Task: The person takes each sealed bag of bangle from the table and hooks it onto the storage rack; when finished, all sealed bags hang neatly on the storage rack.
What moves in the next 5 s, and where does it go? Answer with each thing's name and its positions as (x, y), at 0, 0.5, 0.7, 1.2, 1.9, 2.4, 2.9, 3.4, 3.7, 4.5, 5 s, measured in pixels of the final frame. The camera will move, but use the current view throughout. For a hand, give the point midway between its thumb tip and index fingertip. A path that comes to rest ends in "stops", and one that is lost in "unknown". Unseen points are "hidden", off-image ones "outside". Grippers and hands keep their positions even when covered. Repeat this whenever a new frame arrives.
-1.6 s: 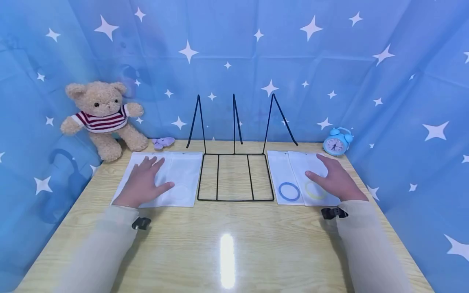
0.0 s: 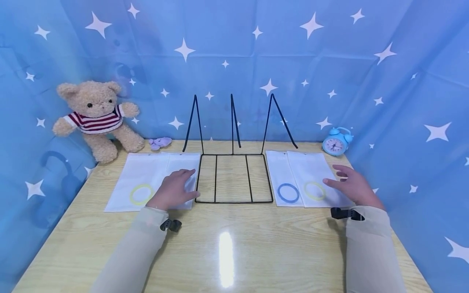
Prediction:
right hand: (335, 173) (337, 176) (338, 177) (340, 180) (338, 187) (339, 187) (341, 184) (339, 183) (339, 182) (335, 170) (337, 167)

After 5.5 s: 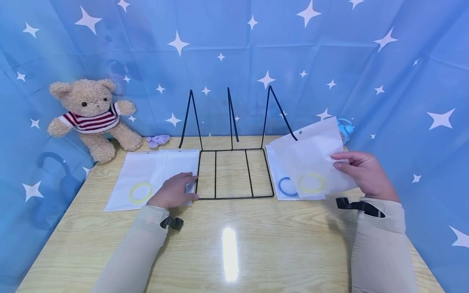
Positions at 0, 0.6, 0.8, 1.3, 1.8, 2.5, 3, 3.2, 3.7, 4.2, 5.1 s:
sealed bag with yellow bangle: (313, 159) (312, 164) (310, 163) (306, 161) (302, 160) (290, 165) (289, 164) (288, 161) (286, 151) (283, 146) (280, 145)
right hand: (338, 161) (341, 165) (338, 164) (334, 163) (329, 162) (318, 176) (314, 174) (314, 172) (311, 163) (305, 159) (294, 171)

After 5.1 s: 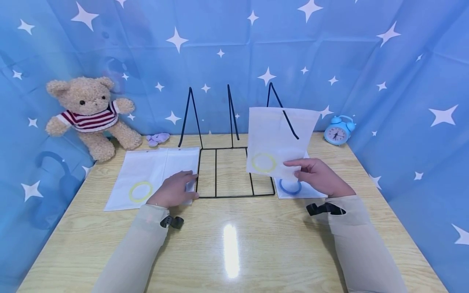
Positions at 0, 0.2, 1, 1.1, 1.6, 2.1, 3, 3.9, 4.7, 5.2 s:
sealed bag with yellow bangle: (281, 142) (281, 140) (282, 128) (282, 126) (280, 122) (279, 123) (275, 119) stops
sealed bag with blue bangle: (295, 185) (295, 185) (295, 185) (295, 185) (295, 185) (295, 185) (295, 185) (295, 185) (297, 172) (298, 170)
right hand: (295, 169) (296, 167) (301, 154) (301, 153) (301, 153) (301, 153) (318, 156) (316, 176) (315, 179) (317, 175)

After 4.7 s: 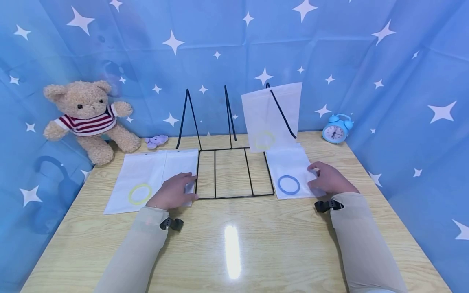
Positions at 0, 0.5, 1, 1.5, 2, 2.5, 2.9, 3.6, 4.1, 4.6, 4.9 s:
sealed bag with blue bangle: (292, 171) (294, 169) (301, 160) (310, 142) (328, 135) (333, 133) (332, 135) (304, 148) (273, 155) (260, 160) (258, 162)
right hand: (314, 178) (316, 174) (319, 163) (330, 151) (342, 148) (345, 146) (345, 148) (330, 158) (309, 165) (296, 169) (293, 169)

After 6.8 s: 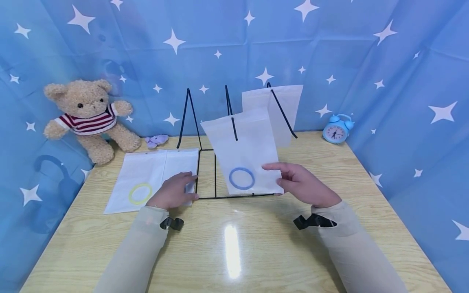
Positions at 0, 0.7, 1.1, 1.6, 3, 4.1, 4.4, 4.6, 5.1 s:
sealed bag with blue bangle: (245, 152) (239, 138) (242, 127) (232, 124) stops
right hand: (276, 174) (271, 166) (269, 164) (270, 165) (279, 183) stops

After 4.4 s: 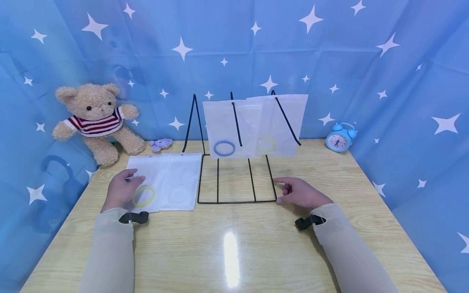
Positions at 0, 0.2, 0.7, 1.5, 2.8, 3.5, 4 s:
left hand: (143, 172) (138, 175) (136, 181) (137, 183) (138, 184) (131, 179) (131, 178)

